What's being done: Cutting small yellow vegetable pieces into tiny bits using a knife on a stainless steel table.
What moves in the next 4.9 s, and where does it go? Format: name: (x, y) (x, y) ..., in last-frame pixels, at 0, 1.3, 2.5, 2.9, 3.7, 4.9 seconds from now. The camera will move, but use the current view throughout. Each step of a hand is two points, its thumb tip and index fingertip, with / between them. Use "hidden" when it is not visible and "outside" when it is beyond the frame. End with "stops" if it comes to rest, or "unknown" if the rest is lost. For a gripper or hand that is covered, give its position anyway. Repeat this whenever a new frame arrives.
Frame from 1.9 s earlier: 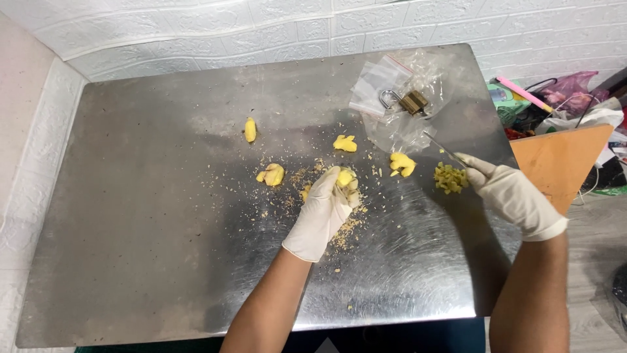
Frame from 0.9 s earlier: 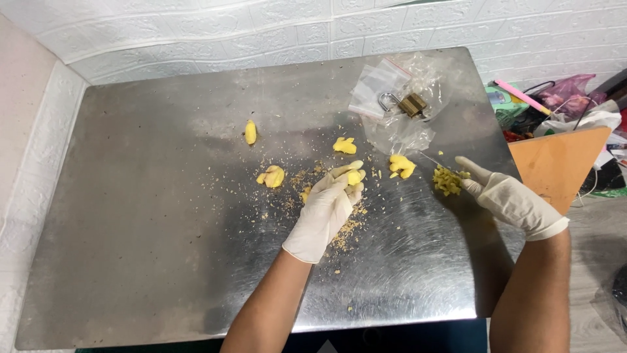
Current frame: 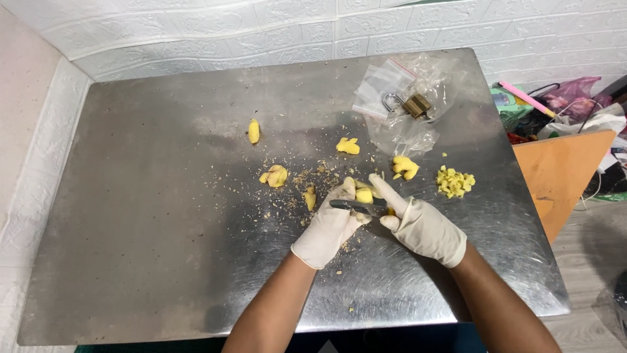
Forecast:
small knife with yellow handle: (370, 208) (361, 200) (363, 192) (371, 197) (369, 213) (362, 213)
left hand: (346, 178)/(367, 195) (360, 183)/(363, 189) (359, 194)/(355, 185) (359, 184)/(360, 176) (360, 196)/(361, 207) (353, 196)/(360, 203)
right hand: (375, 224)/(375, 199) (375, 211)/(366, 189) (377, 209)/(370, 186) (383, 209)/(375, 187) (373, 219)/(377, 208) (370, 220)/(357, 196)

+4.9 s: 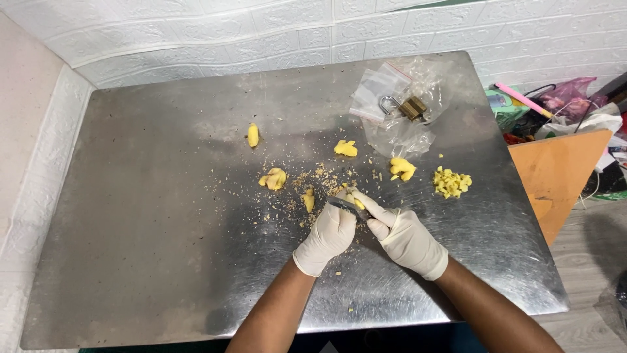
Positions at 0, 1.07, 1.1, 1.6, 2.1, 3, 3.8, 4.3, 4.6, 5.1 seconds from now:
small knife with yellow handle: (361, 214) (371, 212) (371, 211) (390, 193) (356, 213) (463, 148) (463, 152) (374, 210) (366, 219) (461, 147)
peeled yellow ginger piece: (356, 202) (360, 200) (360, 200) (314, 174) (283, 166) (289, 168) (294, 169) (292, 170) (293, 169) (306, 168)
left hand: (351, 197)/(358, 204) (351, 189)/(369, 200) (352, 189)/(369, 203) (300, 161)/(323, 182) (270, 159)/(285, 179) (279, 164)/(289, 183) (281, 165)/(288, 183) (280, 159)/(292, 179) (280, 159)/(295, 179) (295, 162)/(313, 177)
right hand: (368, 221)/(355, 197) (379, 218)/(364, 195) (380, 218)/(365, 195) (385, 212)/(384, 168) (365, 228)/(354, 186) (460, 172)/(470, 141) (460, 180)/(464, 145) (383, 233)/(363, 195) (377, 235)/(358, 205) (462, 169)/(455, 144)

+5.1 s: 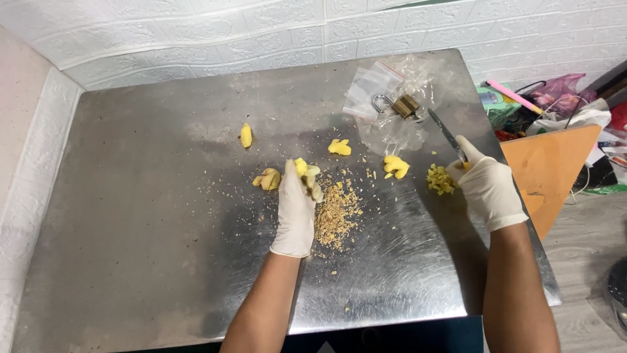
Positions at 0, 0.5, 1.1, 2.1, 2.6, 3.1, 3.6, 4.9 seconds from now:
small knife with yellow handle: (455, 144) (455, 147) (454, 148) (372, 195) (364, 200) (362, 206) stops
peeled yellow ginger piece: (301, 167) (319, 168) (331, 171) (351, 182) (353, 187) (357, 192) stops
left hand: (290, 161)/(308, 176) (317, 166)/(324, 164) (330, 171)/(334, 160) (344, 175)/(355, 171) (346, 182)/(350, 184) (349, 189)/(347, 191) (354, 189)/(354, 185) (351, 189)/(352, 190)
right hand: (456, 166)/(449, 141) (462, 169)/(456, 143) (459, 171)/(453, 147) (376, 216)/(380, 169) (369, 226)/(368, 176) (373, 217)/(361, 185) (372, 214)/(360, 183) (377, 218)/(367, 182)

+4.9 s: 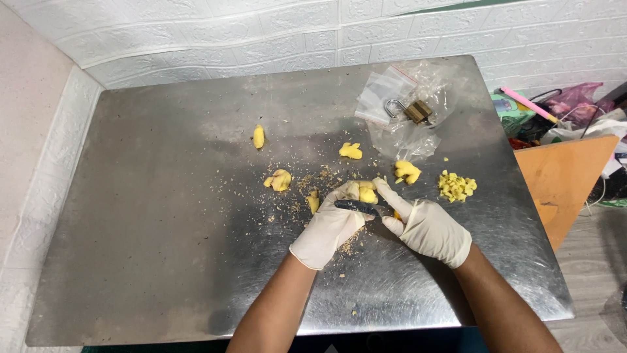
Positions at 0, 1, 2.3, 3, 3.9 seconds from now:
small knife with yellow handle: (374, 210) (374, 210) (367, 196) (368, 189) (369, 188)
left hand: (361, 192)/(362, 194) (362, 198)/(360, 198) (368, 198)/(363, 182) (373, 191)/(366, 170) (370, 191)/(363, 171)
right hand: (386, 223)/(377, 187) (384, 219)/(372, 193) (379, 213)/(372, 187) (382, 209)/(372, 177) (381, 207)/(371, 177)

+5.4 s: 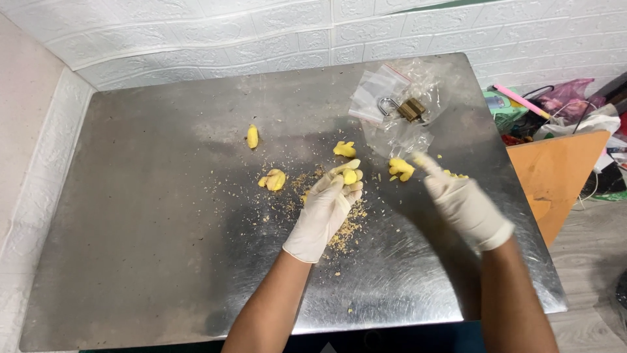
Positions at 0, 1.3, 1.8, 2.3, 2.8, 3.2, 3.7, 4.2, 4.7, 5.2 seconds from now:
small knife with yellow handle: (423, 169) hidden (366, 213) (356, 221) (354, 220) (351, 218) (352, 212) (358, 209) (375, 188) (376, 178)
peeled yellow ginger piece: (350, 176) (345, 182) (353, 198) (354, 209) (355, 210) (351, 211) (351, 210) (349, 207) (337, 194) (309, 180)
left hand: (344, 176)/(351, 162) (332, 179)/(352, 176) (335, 178)/(357, 200) (344, 182)/(356, 198) (344, 188)/(350, 200) (344, 191)/(348, 202) (337, 195)/(348, 211) (326, 188)/(354, 207) (325, 173)/(342, 192) (289, 162)/(314, 189)
right hand: (436, 187)/(429, 168) (459, 178)/(447, 145) (370, 225)/(364, 187) (367, 228)/(353, 198) (366, 227)/(354, 201) (362, 229)/(353, 204) (362, 222)/(351, 199) (362, 215)/(349, 201) (382, 198)/(376, 189) (377, 198)/(380, 157)

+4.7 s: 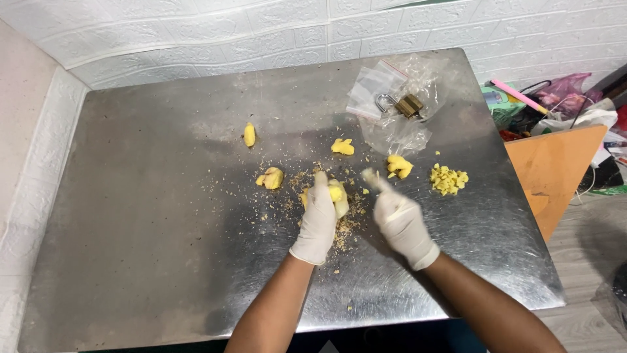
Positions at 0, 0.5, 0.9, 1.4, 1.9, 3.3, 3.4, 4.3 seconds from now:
small knife with yellow handle: (372, 186) (373, 176) (358, 182) (456, 147) (463, 144) (357, 204) stops
peeled yellow ginger piece: (334, 193) (306, 179) (303, 172) (310, 170) (324, 171) (354, 195) stops
left hand: (322, 172)/(339, 191) (286, 161)/(311, 188) (284, 160)/(310, 173) (295, 163)/(316, 169) (320, 168)/(324, 155) (347, 178)/(360, 191) (348, 181)/(359, 194) (353, 186)/(354, 192)
right hand: (380, 196)/(374, 188) (375, 196)/(377, 155) (366, 198)/(362, 162) (435, 169)/(445, 130) (456, 172)/(463, 134) (370, 214)/(358, 187) (369, 215)/(356, 189) (368, 209)/(354, 192)

